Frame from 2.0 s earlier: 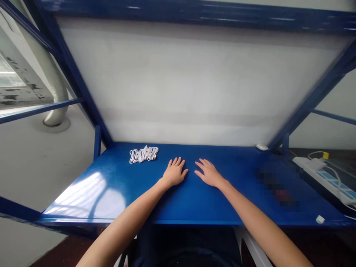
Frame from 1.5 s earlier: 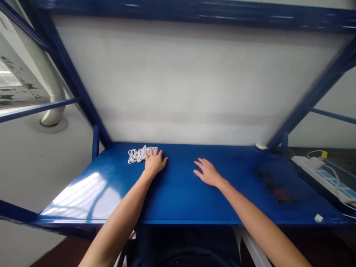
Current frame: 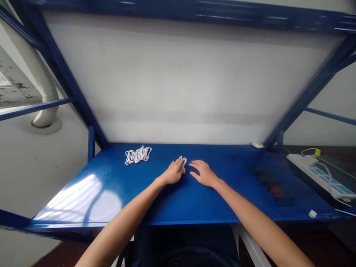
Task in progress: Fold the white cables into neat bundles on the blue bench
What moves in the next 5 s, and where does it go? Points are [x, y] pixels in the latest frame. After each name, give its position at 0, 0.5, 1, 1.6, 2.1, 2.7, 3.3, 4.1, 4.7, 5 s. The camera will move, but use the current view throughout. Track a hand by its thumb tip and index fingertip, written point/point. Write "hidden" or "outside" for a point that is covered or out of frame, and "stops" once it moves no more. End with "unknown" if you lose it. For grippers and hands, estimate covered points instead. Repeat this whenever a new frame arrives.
white cable: [184, 162] [183, 165] [185, 168] [192, 165] [190, 172] [186, 179] [189, 172] [188, 164] stops
left hand: [183, 168]/[185, 159] [181, 166]/[183, 164] [180, 166]/[180, 166] [170, 161]/[169, 163] [177, 164]/[179, 155] [184, 172]/[184, 172] [172, 162]/[175, 161] [152, 158]/[149, 162] [154, 160]/[152, 163] [156, 161]/[155, 163]
right hand: [191, 172]/[188, 165] [185, 174]/[186, 170] [191, 170]/[191, 171] [202, 166]/[201, 166] [195, 169]/[192, 169] [192, 170]/[192, 172] [211, 166]/[210, 163] [224, 165]/[225, 166] stops

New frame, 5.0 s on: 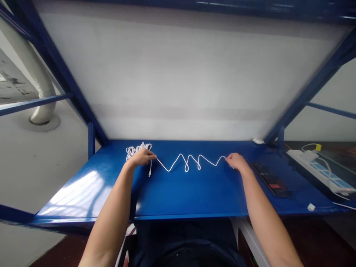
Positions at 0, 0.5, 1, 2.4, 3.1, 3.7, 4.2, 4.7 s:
white cable: [190, 160] [190, 161] [190, 161] [191, 160] [188, 169] [185, 170] [192, 166] [194, 165]
left hand: [157, 157]/[155, 160] [159, 158]/[156, 160] [160, 158]/[157, 160] [152, 156]/[151, 158] [183, 158]/[184, 158] [180, 165]/[179, 165] [195, 169]/[191, 168] [192, 168]/[192, 168]
right hand: [226, 160]/[227, 162] [224, 159]/[225, 160] [224, 159]/[225, 161] [229, 159]/[229, 160] [200, 168]/[197, 165] [198, 170]/[200, 171] [197, 167]/[198, 168] [195, 168]/[192, 162]

